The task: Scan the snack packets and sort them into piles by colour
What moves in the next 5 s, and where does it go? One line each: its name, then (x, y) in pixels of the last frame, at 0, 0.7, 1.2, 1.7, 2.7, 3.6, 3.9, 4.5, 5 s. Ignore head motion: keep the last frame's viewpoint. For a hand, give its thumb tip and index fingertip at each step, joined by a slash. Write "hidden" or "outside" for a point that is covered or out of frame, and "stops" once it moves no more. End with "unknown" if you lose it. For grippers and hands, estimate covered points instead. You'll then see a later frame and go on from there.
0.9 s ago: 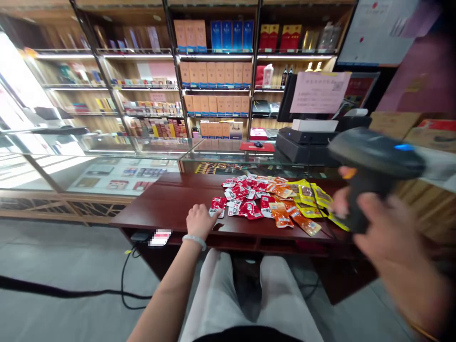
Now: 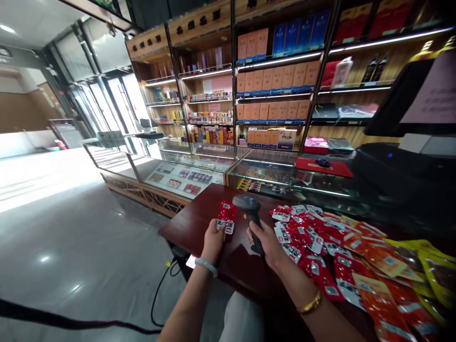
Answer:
black barcode scanner: (249, 214) (258, 221) (310, 230) (305, 212) (278, 211) (277, 212) (277, 211) (293, 204) (278, 208)
red snack packet: hidden hidden (279, 210) (259, 203) (227, 211) (232, 207) (225, 211) (223, 215) (223, 215)
red snack packet: hidden hidden hidden (292, 234) (292, 234) (292, 234) (292, 234) (285, 228) (259, 225)
left hand: (225, 223)/(223, 225) (224, 216)/(222, 218) (273, 207)/(261, 210) (257, 206)/(254, 208) (219, 212)/(214, 213) (222, 210)/(219, 210) (220, 211)/(210, 208) (269, 238)/(259, 223) (242, 215)/(238, 220)
right hand: (251, 222)/(245, 219) (261, 237)/(259, 238) (315, 244)/(309, 249) (300, 209)/(298, 217) (282, 222)/(283, 230) (279, 225)/(280, 233) (279, 224)/(281, 230) (293, 213)/(295, 222) (284, 221)/(285, 229)

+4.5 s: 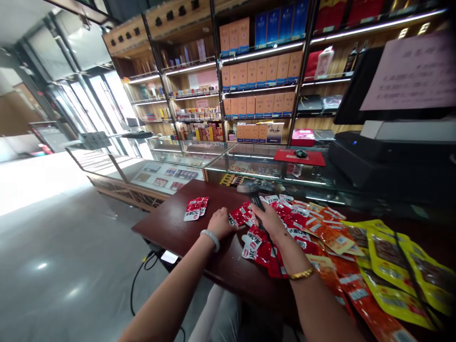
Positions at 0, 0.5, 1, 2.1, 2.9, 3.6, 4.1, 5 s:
black barcode scanner: (252, 195) (239, 200) (232, 209) (259, 198) (250, 202) (275, 191) (276, 195) (260, 207)
red snack packet: (237, 218) (213, 217) (198, 210) (203, 217) stops
red snack packet: hidden hidden hidden (250, 226) (203, 212) (198, 211) stops
red snack packet: hidden hidden hidden hidden hidden (249, 208) (247, 210) (233, 204)
left hand: (237, 229)/(230, 215) (209, 208)/(207, 214) (194, 205)/(194, 211) (249, 234)/(239, 226) (210, 215)/(200, 213) (249, 217)/(244, 209) (245, 218)/(241, 208) (232, 209)/(226, 205)
right hand: (251, 204)/(254, 212) (242, 211)/(246, 219) (236, 219)/(238, 224) (264, 208)/(269, 217) (258, 208)/(260, 217) (275, 205)/(277, 209) (278, 205)/(277, 216) (260, 218)/(261, 221)

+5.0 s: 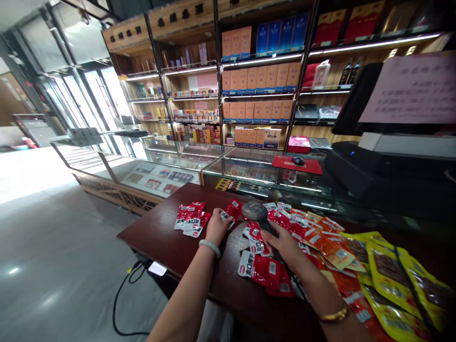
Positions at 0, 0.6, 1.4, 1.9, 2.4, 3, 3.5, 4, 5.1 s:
black barcode scanner: (259, 217) (263, 213) (256, 219) (267, 211) (268, 211) (265, 214) (256, 220) (260, 215) (266, 209)
red snack packet: (231, 212) (212, 217) stops
red snack packet: hidden (247, 211) (234, 203) (219, 206) (219, 206) (219, 206) (219, 206) hidden hidden
red snack packet: hidden hidden hidden (253, 229) (257, 225) (241, 213) (243, 209) (229, 207) (213, 203)
red snack packet: hidden hidden hidden hidden hidden hidden hidden (252, 231) (244, 216)
left hand: (229, 217)/(223, 212) (248, 212)/(244, 205) (228, 203)/(230, 205) (250, 215)/(243, 213) (259, 224)/(250, 224) (231, 201)/(229, 207) (234, 202)/(242, 201) (221, 199)/(221, 196) (248, 217)/(240, 211)
right hand: (260, 229)/(260, 232) (263, 225)/(264, 229) (257, 233)/(257, 230) (270, 224)/(270, 226) (270, 224)/(271, 227) (269, 228)/(268, 228) (260, 235)/(258, 230) (264, 230)/(264, 229) (269, 225)/(269, 226)

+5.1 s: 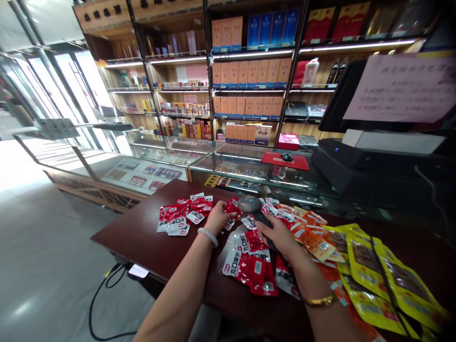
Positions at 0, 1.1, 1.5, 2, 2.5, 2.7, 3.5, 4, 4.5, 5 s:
black barcode scanner: (252, 206) (257, 204) (262, 201) (260, 203) (261, 203) (260, 202) (255, 205) (269, 225) (269, 276) (243, 260)
red snack packet: (232, 213) (204, 208) (204, 208) hidden hidden hidden hidden hidden hidden hidden
red snack packet: (250, 224) (251, 220) (237, 203) (220, 198) (206, 206) (206, 206) hidden hidden hidden hidden
red snack packet: (252, 240) (252, 240) (252, 240) (252, 240) (256, 237) (247, 225) (203, 211) (203, 211) (203, 211) hidden
red snack packet: (244, 267) (244, 267) (244, 267) (244, 267) (244, 267) (244, 267) (244, 267) (248, 265) (233, 254) (195, 224)
left hand: (236, 214)/(228, 208) (255, 224)/(248, 213) (239, 209)/(232, 206) (224, 202)/(214, 197) (253, 250)/(247, 232) (249, 234)/(241, 223) (217, 197)/(202, 188) (244, 276)/(237, 251) (233, 265)/(227, 258) (201, 233)/(192, 226)
right hand: (255, 222)/(255, 222) (260, 219)/(260, 222) (264, 215)/(266, 222) (262, 217)/(264, 222) (262, 216)/(265, 223) (263, 217)/(265, 223) (258, 221)/(260, 225) (276, 248)/(276, 248) (272, 309)/(267, 289) (241, 285)/(242, 281)

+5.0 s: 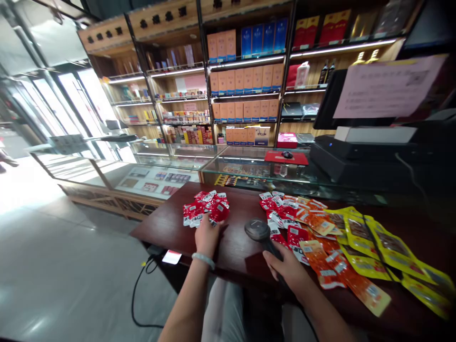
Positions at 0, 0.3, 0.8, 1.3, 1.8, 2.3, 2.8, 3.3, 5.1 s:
black barcode scanner: (261, 235) (249, 231) (298, 240) (293, 250) (259, 241) (284, 243) (326, 247) (290, 234) (290, 227)
red snack packet: (217, 214) (216, 219) (214, 228) stops
red snack packet: (279, 243) (279, 243) (279, 242) (260, 229) (221, 215) (218, 219) (218, 219) hidden hidden
red snack packet: (299, 242) (299, 242) (299, 242) (299, 242) (299, 242) (299, 242) (293, 232) (265, 230) hidden
left hand: (222, 221)/(214, 217) (207, 213)/(193, 205) (278, 244)/(265, 229) (257, 229)/(250, 222) (222, 216)/(212, 211) (265, 231)/(264, 226) (297, 241)/(283, 230) (267, 232)/(257, 225) unknown
right hand: (263, 251)/(262, 251) (250, 245)/(250, 245) (299, 258)/(297, 254) (300, 270)/(294, 259) (264, 259)/(261, 251) (289, 263)/(286, 252) (330, 265)/(322, 260) (293, 252)/(288, 246) (293, 243)/(287, 240)

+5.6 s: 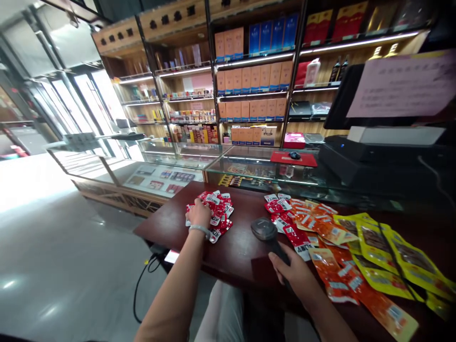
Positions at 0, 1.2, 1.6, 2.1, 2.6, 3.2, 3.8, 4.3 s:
black barcode scanner: (268, 235) (329, 245) (318, 235) (265, 226) (246, 226) (296, 234) (315, 237) (268, 221)
red snack packet: (207, 202) (215, 209) (215, 209) hidden hidden hidden hidden hidden
red snack packet: (299, 243) (301, 235) (287, 233) (250, 223) (206, 216) (208, 213) stops
red snack packet: hidden hidden hidden (282, 222) (282, 222) (282, 222) (286, 221) (244, 216)
left hand: (208, 203)/(203, 202) (302, 239)/(293, 235) (278, 226)/(274, 226) (242, 221)/(239, 220) (203, 208)/(199, 209) (271, 216)/(267, 213) (275, 219)/(269, 216) (239, 219)/(234, 217)
right hand: (271, 252)/(269, 243) (330, 262)/(325, 262) (317, 251)/(312, 248) (264, 240)/(263, 239) (247, 240)/(247, 234) (296, 249)/(293, 248) (317, 252)/(312, 249) (266, 235)/(266, 237)

